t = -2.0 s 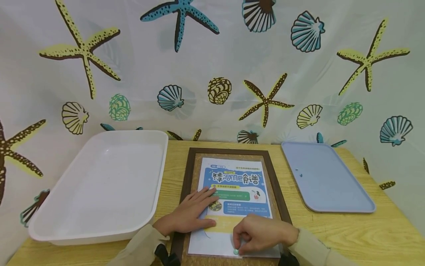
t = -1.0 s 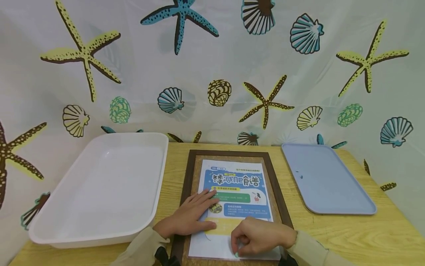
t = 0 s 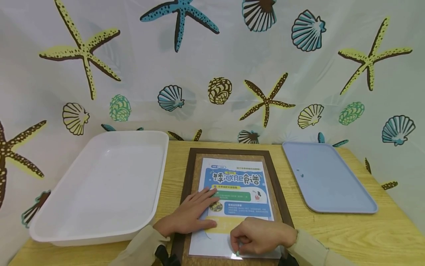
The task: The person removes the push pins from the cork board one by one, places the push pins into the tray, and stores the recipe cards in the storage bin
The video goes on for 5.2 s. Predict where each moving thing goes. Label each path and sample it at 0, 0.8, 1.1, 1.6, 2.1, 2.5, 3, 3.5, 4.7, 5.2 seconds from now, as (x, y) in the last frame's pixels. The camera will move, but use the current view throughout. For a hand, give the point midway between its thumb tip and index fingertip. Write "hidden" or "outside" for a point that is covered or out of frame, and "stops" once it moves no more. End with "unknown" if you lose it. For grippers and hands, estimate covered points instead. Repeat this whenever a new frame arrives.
right hand: (224, 239) (225, 239) (224, 239) (225, 239) (225, 239) (226, 240) (226, 238) (228, 227) (245, 196) (256, 182)

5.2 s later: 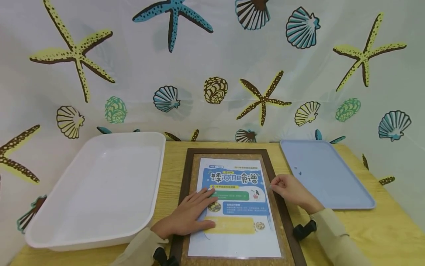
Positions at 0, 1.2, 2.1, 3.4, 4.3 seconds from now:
right hand: (254, 181) (283, 175) (282, 173) (268, 168) (256, 177)

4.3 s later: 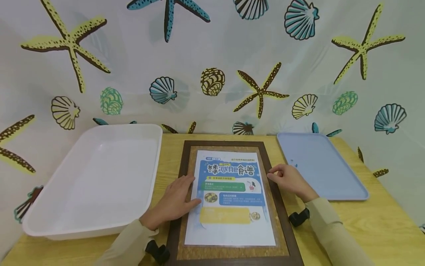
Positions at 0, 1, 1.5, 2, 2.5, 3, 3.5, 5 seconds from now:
laminated recipe card: (228, 193) (228, 193) (231, 192) (231, 191) (231, 187) (234, 181) (221, 178) (140, 168)
left hand: (188, 182) (189, 187) (190, 188) (190, 188) (189, 186) (186, 174) (173, 165) (96, 162)
right hand: (252, 170) (245, 174) (247, 171) (241, 173) (243, 169) (247, 164) (238, 164) (171, 158)

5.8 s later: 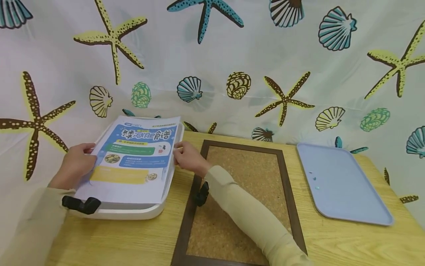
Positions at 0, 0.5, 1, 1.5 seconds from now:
laminated recipe card: (134, 157) (141, 168) stops
left hand: (95, 149) (90, 142) (94, 142) (107, 142)
right hand: (168, 146) (176, 145) (177, 145) (192, 146)

